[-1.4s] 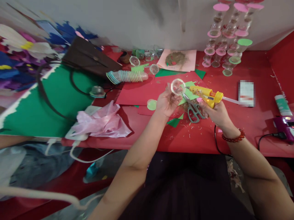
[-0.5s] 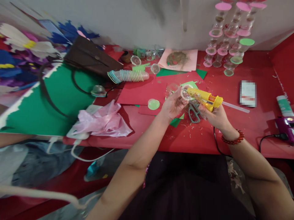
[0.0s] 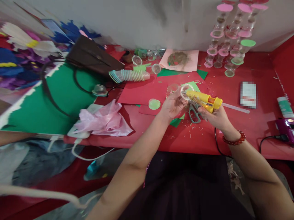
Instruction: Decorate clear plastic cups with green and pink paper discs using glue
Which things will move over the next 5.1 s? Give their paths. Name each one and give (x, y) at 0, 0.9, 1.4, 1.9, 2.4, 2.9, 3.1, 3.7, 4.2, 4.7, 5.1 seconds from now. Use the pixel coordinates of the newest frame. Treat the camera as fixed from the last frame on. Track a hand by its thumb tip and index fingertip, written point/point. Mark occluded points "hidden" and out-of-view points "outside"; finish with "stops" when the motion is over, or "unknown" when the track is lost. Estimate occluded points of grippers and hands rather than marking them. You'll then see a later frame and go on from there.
clear plastic cup: (185, 93) (186, 94) (187, 95) (168, 81) (182, 86) (182, 87) (181, 85) (169, 79) (167, 78) (164, 76) (153, 72)
yellow hot glue gun: (205, 100) (207, 99) (211, 96) (222, 101) (222, 105) (224, 106) (225, 107) (227, 108) stops
light green paper sheet: (192, 87) (192, 87) (192, 87) (192, 87) (192, 87) (190, 90) (190, 87) (191, 75) (190, 80) stops
left hand: (183, 89)/(184, 89) (185, 89)/(184, 92) (186, 90)/(188, 90) (164, 81)/(165, 72) (178, 86)/(178, 80) (178, 87)/(178, 85) (177, 86)/(176, 86) (164, 79)/(164, 78) (160, 76)/(162, 70) (155, 74)/(160, 70) (145, 72)/(149, 75)
right hand: (194, 109)/(194, 103) (196, 106)/(196, 102) (199, 101)/(200, 101) (223, 109)/(224, 103) (218, 104)/(214, 98) (197, 93)/(199, 92) (198, 86)/(199, 86) (208, 76)/(208, 80) (199, 86)/(200, 85) (199, 90)/(200, 91) (200, 89)/(200, 90)

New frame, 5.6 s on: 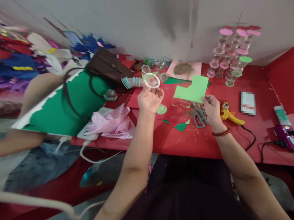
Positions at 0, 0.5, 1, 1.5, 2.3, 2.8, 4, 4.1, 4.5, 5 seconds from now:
clear plastic cup: (152, 81) (178, 95) (184, 97) (184, 98) (190, 93) (192, 96) (191, 99) (191, 99) (192, 102) (193, 102)
light green paper sheet: (194, 90) (193, 89) (188, 90) (188, 91) (193, 88) (197, 92) (195, 92) (195, 92) (197, 98) (197, 98)
left hand: (149, 80)/(151, 82) (179, 96)/(171, 91) (188, 98)/(180, 94) (188, 102)/(182, 92) (182, 86)/(186, 95) (194, 95)/(189, 96) (196, 98)/(189, 102) (196, 99)/(188, 102) (197, 104)/(193, 100) (198, 104)/(194, 100)
right hand: (202, 97)/(203, 99) (200, 98)/(201, 100) (194, 99)/(196, 102) (192, 100)/(194, 103) (198, 97)/(200, 99) (195, 98)/(197, 98) (193, 101)/(196, 97) (192, 101)/(195, 96) (203, 96)/(205, 95) (200, 98)/(202, 103)

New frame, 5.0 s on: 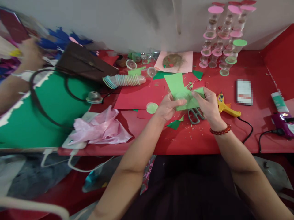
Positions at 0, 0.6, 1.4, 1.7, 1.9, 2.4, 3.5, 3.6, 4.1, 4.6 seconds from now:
clear plastic cup: (184, 98) (183, 98) (186, 97) (184, 98) (183, 98) (184, 96) (182, 91) (184, 90) (181, 93) (180, 93)
light green paper sheet: (183, 94) (183, 93) (186, 92) (184, 93) (182, 93) (184, 91) (189, 84) (190, 84) (187, 85) (186, 86)
left hand: (189, 99)/(185, 94) (189, 101)/(183, 99) (185, 98)/(185, 91) (184, 97)/(183, 92) (185, 98)/(182, 94) (180, 94)/(181, 89) (181, 95)/(177, 83) (185, 97)/(179, 84) (189, 100)/(181, 86) (189, 100)/(183, 87)
right hand: (192, 92)/(195, 97) (190, 91)/(194, 97) (193, 88)/(195, 89) (193, 87)/(194, 93) (192, 87)/(193, 95) (196, 85)/(198, 96) (188, 93)/(192, 91) (187, 94)/(191, 92) (186, 94)/(189, 93) (186, 95)/(188, 94)

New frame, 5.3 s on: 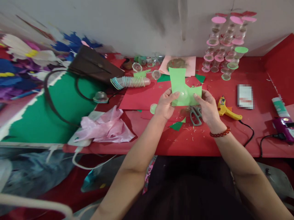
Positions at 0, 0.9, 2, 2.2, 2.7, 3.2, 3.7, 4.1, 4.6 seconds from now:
clear plastic cup: (182, 95) (165, 86) (169, 86) (167, 85) (176, 89) (175, 88) (173, 89) stops
light green paper sheet: (183, 90) (166, 80) (169, 80) (168, 79) (176, 84) (176, 84) (172, 85) (170, 86) (172, 80)
grey-green handled scissors: (195, 114) (196, 102) (188, 100) (187, 100) (193, 99) (193, 99) stops
left hand: (181, 92)/(179, 88) (158, 80)/(162, 82) (164, 81)/(166, 81) (163, 81)/(165, 79) (174, 87)/(173, 85) (173, 86)/(172, 80) (171, 86)/(172, 84) (171, 91)/(171, 88) (171, 89)/(171, 86)
right hand: (193, 93)/(196, 92) (194, 107)/(195, 97) (182, 107)/(182, 102) (181, 108)/(182, 102) (185, 103)/(187, 100) (188, 104)/(187, 100) (186, 106)/(185, 101) (187, 109)/(186, 102) (188, 104)/(189, 101)

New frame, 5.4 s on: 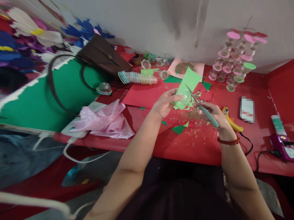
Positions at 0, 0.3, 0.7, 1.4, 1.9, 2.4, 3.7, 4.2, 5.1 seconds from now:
clear plastic cup: (184, 97) (184, 95) (184, 92) (182, 94) (184, 95) (184, 96) (184, 94) (185, 96) (181, 92)
light green paper sheet: (187, 87) (188, 87) (189, 85) (187, 88) (189, 91) (189, 92) (184, 91) (183, 92) (178, 88)
left hand: (183, 96)/(183, 94) (178, 89)/(180, 87) (181, 90)/(179, 88) (179, 88)/(176, 87) (183, 93)/(179, 88) (183, 93)/(179, 89) (186, 93)/(176, 87) (187, 95)/(177, 86) (181, 91)/(173, 86)

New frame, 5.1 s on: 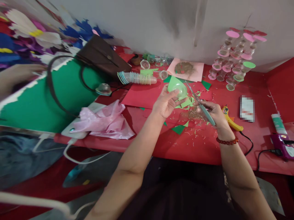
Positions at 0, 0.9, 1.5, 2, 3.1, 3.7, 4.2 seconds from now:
clear plastic cup: (180, 92) (184, 94) (181, 93) (184, 94) (181, 94) (184, 97) (182, 97)
light green paper sheet: (177, 88) (183, 89) (182, 89) (187, 91) (185, 92) (187, 96) (184, 96)
left hand: (181, 90)/(173, 86) (186, 93)/(181, 90) (182, 94)/(179, 86) (186, 95)/(184, 93) (183, 96)/(182, 91) (189, 100)/(187, 96) (185, 99)/(185, 95)

